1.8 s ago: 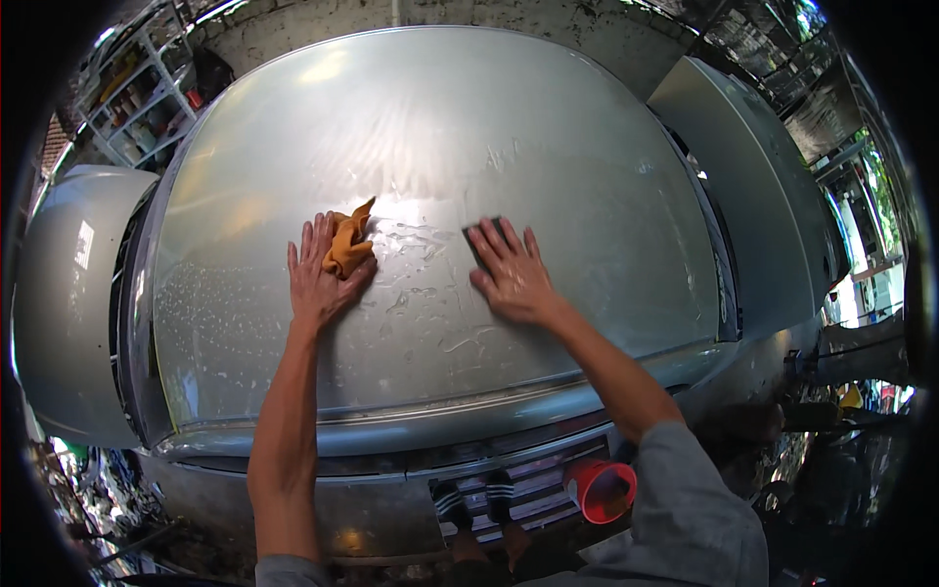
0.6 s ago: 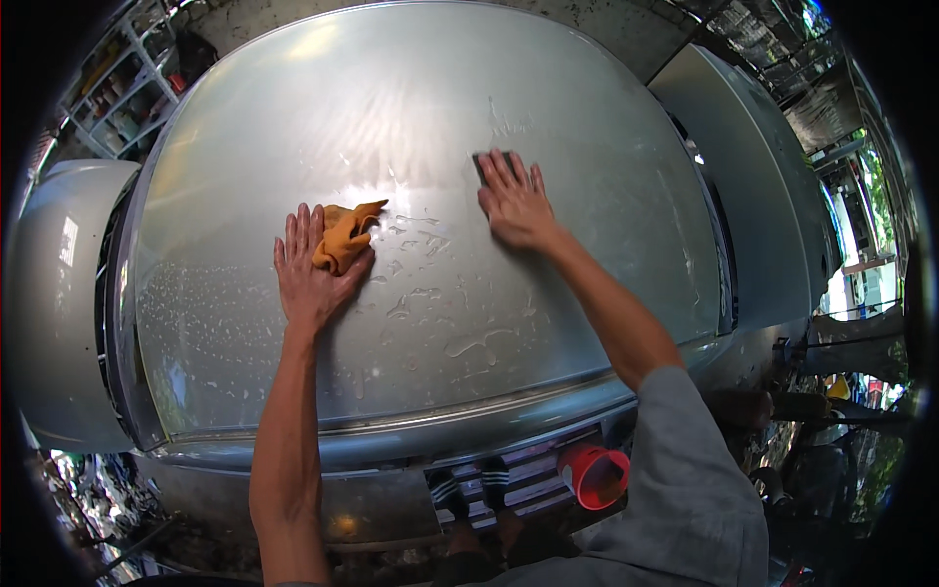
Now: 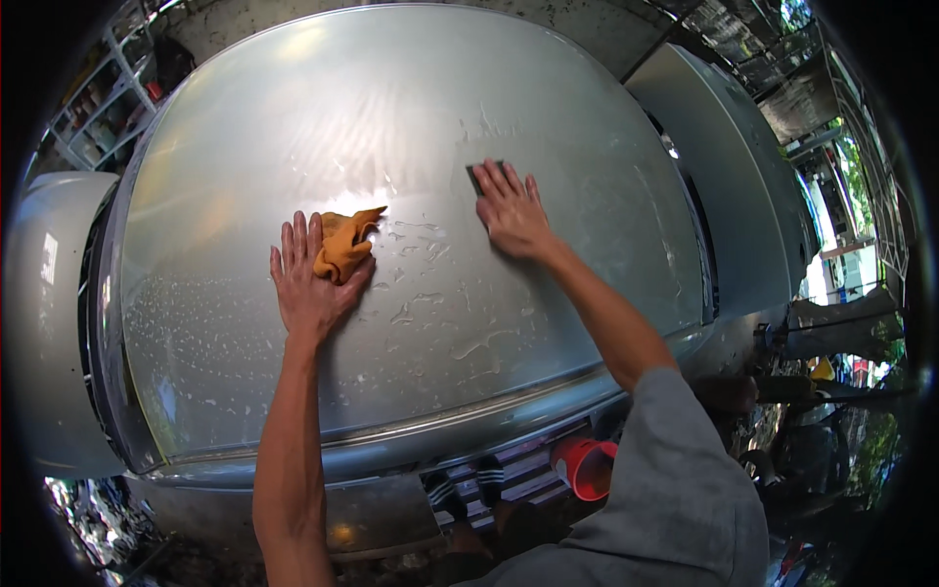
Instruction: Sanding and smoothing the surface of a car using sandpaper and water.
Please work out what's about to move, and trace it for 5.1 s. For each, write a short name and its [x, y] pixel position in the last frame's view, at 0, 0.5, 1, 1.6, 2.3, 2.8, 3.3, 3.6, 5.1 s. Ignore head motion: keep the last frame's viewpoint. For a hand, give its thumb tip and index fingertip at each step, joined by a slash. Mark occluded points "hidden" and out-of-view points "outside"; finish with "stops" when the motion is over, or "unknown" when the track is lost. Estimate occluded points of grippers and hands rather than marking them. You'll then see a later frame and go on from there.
orange cloth: [345, 244] [340, 242] [358, 239] [370, 237] [359, 235] [342, 228] [238, 287] [250, 276] [236, 279]
dark sandpaper piece: [484, 176] [495, 205] [468, 155] [446, 159] [411, 180] [382, 213] [344, 234] [348, 227] [410, 184]
left hand: [367, 263]/[312, 215] [361, 260]/[307, 214] [381, 259]/[326, 210] [392, 256]/[335, 208] [380, 250]/[328, 213] [340, 238]/[324, 217] [262, 296]/[218, 268] [272, 289]/[216, 261] [254, 292]/[210, 265]
right hand: [479, 194]/[481, 160] [484, 218]/[490, 181] [451, 177]/[460, 143] [431, 189]/[439, 152] [397, 208]/[405, 170] [360, 256]/[363, 206] [328, 267]/[337, 219] [332, 261]/[339, 216] [384, 202]/[422, 169]

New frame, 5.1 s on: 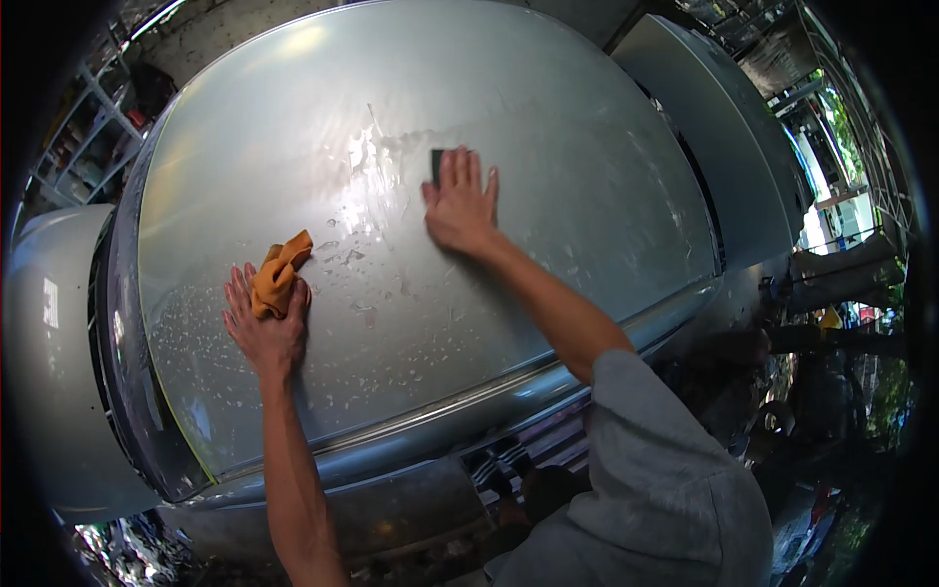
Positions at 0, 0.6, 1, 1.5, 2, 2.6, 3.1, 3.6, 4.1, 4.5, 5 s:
orange cloth: [277, 276] [270, 279] [265, 281] [279, 276] [295, 266] [289, 272] [281, 272] [390, 215] [316, 286] [319, 285] [324, 284]
dark sandpaper piece: [446, 166] [534, 142] [456, 171] [427, 198] [374, 177] [403, 234] [384, 212] [390, 253] [396, 295] [424, 207] [445, 221]
right hand: [424, 185]/[454, 152] [482, 154]/[520, 141] [452, 168]/[488, 147] [426, 238]/[441, 190] [372, 207]/[377, 162] [413, 267]/[400, 224] [382, 249]/[386, 203] [372, 273]/[369, 225] [399, 324]/[393, 277] [420, 233]/[425, 190] [439, 250]/[446, 205]

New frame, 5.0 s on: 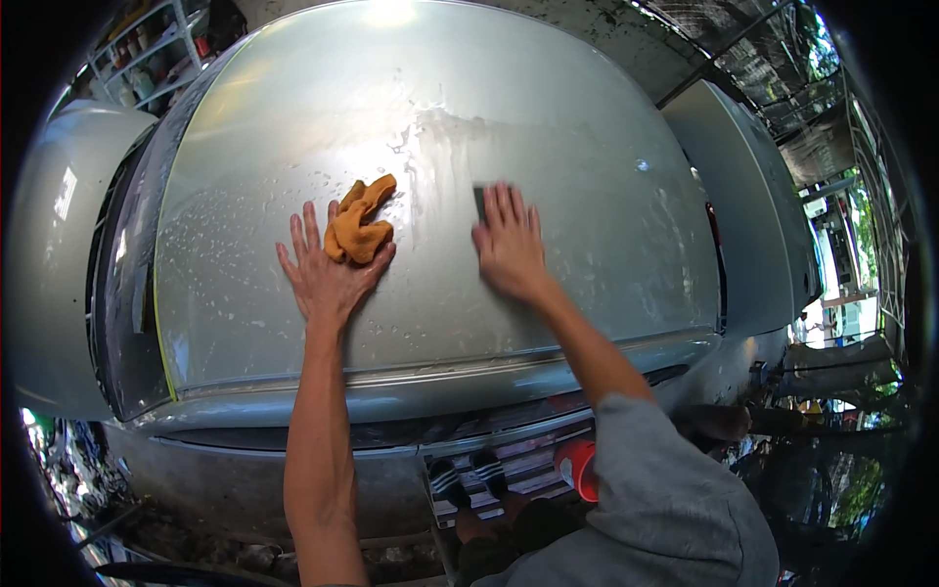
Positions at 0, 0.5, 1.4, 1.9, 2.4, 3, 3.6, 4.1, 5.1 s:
orange cloth: [359, 223] [350, 224] [333, 225] [350, 221] [315, 228] [320, 229] [339, 224] [323, 222] [310, 274]
dark sandpaper piece: [489, 203] [520, 168] [536, 237] [553, 148] [542, 227] [549, 184] [592, 159] [597, 194] [604, 278]
right hand: [476, 227]/[493, 189] [513, 189]/[526, 157] [529, 245]/[539, 207] [541, 165]/[554, 141] [540, 242]/[552, 207] [541, 200]/[553, 169] [582, 183]/[592, 158] unknown

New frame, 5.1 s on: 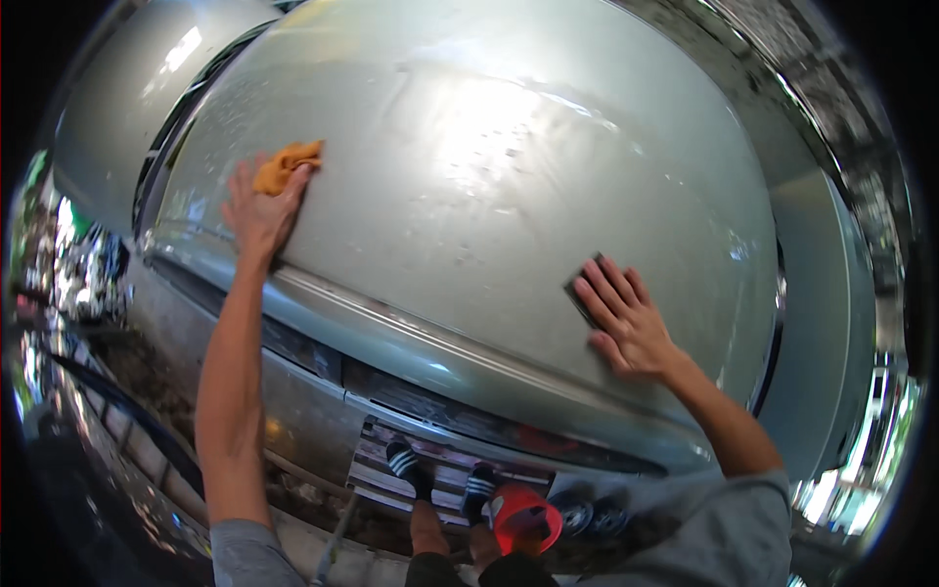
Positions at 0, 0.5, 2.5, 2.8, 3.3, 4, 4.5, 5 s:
orange cloth: [286, 166] [302, 159] [310, 151] [316, 146] [314, 153] [473, 174] [329, 155] [325, 154]
dark sandpaper piece: [588, 291] [448, 208] [416, 243] [410, 268] [376, 246] [453, 262] [510, 275] [376, 247]
left hand: [296, 171]/[248, 154] [321, 161]/[269, 147] [321, 160]/[271, 148] [327, 155]/[276, 143] [323, 157]/[273, 146] [459, 181]/[447, 174] [347, 155]/[289, 148] [344, 155]/[288, 149]
right hand: [594, 332]/[580, 282] [466, 248]/[436, 201] [439, 288]/[406, 254] [422, 299]/[383, 275] [385, 266]/[360, 237] [426, 253]/[427, 225] [501, 291]/[477, 246] [423, 302]/[385, 270]

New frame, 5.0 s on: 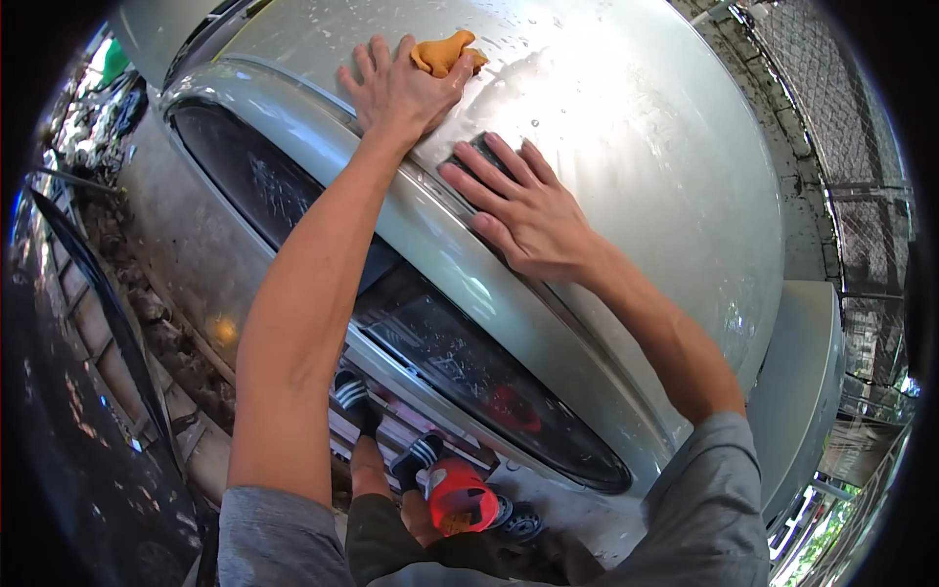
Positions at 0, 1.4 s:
dark sandpaper piece: [475, 164] [586, 134]
right hand: [501, 240]/[472, 191] [584, 186]/[582, 140]

